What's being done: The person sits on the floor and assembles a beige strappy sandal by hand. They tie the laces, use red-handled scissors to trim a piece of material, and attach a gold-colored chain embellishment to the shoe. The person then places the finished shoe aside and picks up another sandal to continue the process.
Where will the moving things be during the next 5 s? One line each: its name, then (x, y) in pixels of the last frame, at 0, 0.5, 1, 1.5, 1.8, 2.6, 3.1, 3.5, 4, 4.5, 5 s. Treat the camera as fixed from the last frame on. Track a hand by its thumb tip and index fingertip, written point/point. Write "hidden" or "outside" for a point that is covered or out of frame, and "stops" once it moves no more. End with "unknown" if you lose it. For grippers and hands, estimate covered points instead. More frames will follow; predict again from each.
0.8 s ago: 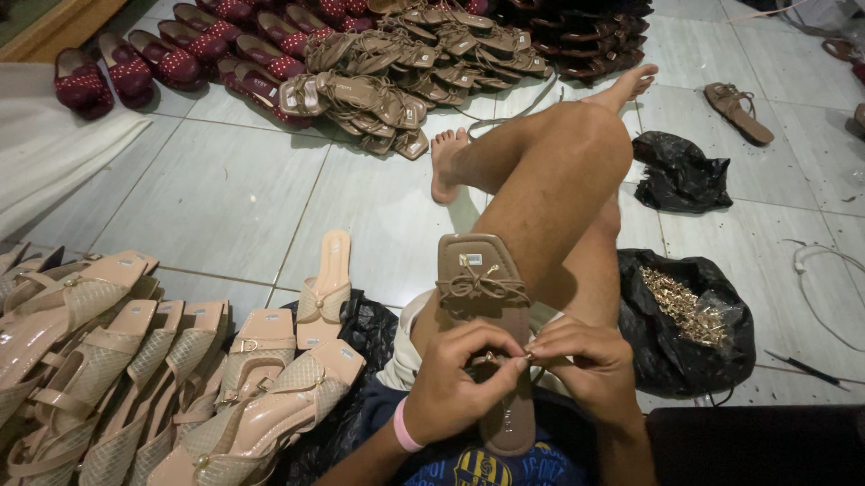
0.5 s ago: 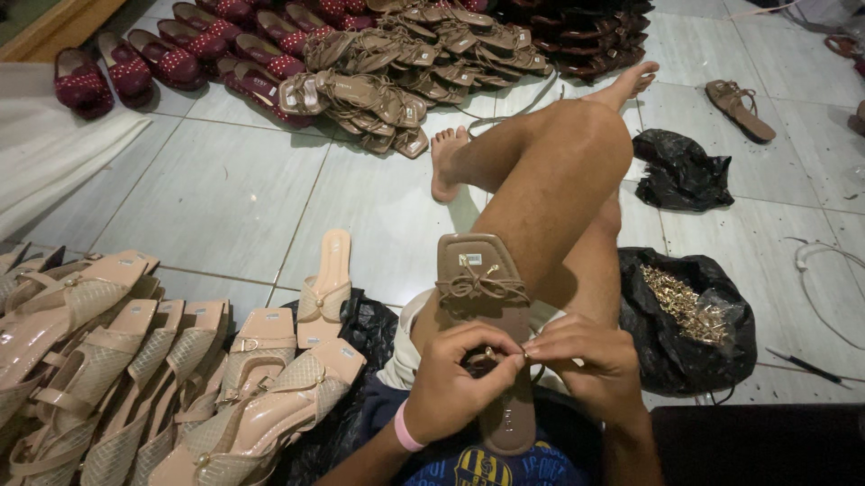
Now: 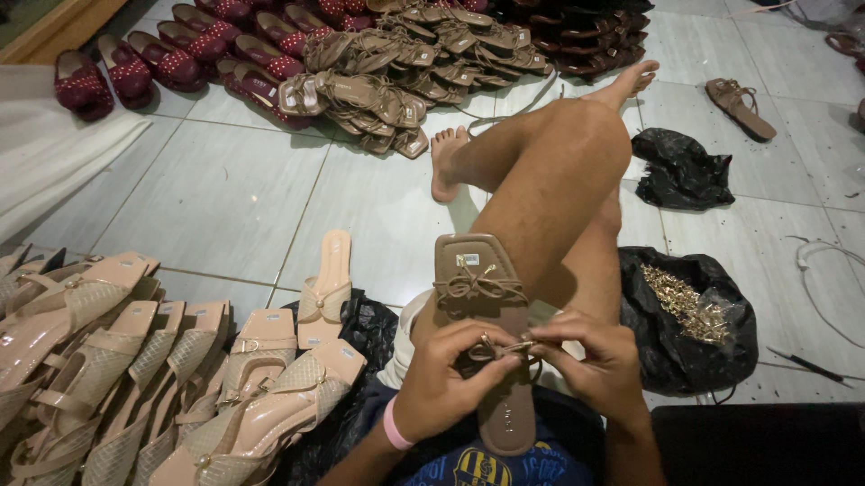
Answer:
brown sandal with lace bows: (491, 337) (488, 335) (488, 333) (488, 333) (488, 333) (641, 147) (525, 176) (500, 154) (503, 140) stops
brown sandal with lace bows: (362, 99) (362, 99) (362, 99) (362, 99) (362, 99) (362, 99) (362, 99) (348, 114) (385, 72) outside (464, 65)
left hand: (514, 367)/(512, 346) (517, 367)/(515, 351) (515, 361)/(509, 339) (520, 362)/(515, 344) (516, 361)/(512, 342) (447, 152)/(448, 138) (370, 169)/(344, 149) (368, 160)/(348, 150) (330, 151)/(334, 156) (371, 159)/(369, 147) (300, 261)/(307, 224)
right hand: (537, 348)/(536, 330) (541, 356)/(535, 342) (539, 347)/(534, 326) (536, 349)/(537, 338) (541, 343)/(540, 312) (655, 201)/(652, 194) (539, 207)/(538, 203) (520, 182)/(516, 182) (530, 230)/(534, 227) (464, 250)/(475, 223) (435, 285)/(436, 251)

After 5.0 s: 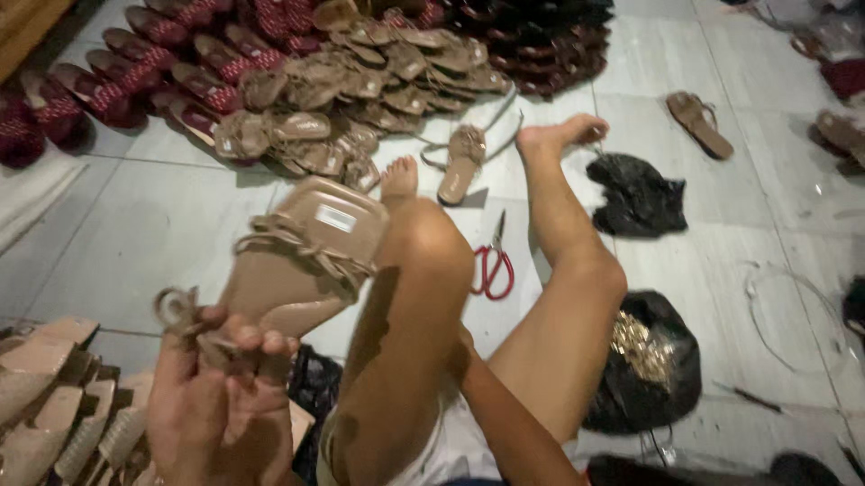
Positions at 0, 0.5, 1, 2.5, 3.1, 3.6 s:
brown sandal with lace bows: (291, 270) (411, 431) (424, 430) (464, 476) (424, 483) (379, 471)
left hand: (201, 377)/(216, 322) (404, 434)/(385, 390) (444, 465)/(428, 432) outside outside/(447, 479) (431, 448)/(424, 432)
right hand: (399, 309)/(398, 274) (627, 272)/(627, 263) (610, 309)/(617, 305) (474, 300)/(467, 295) (452, 301)/(448, 291) (495, 256)/(499, 261)

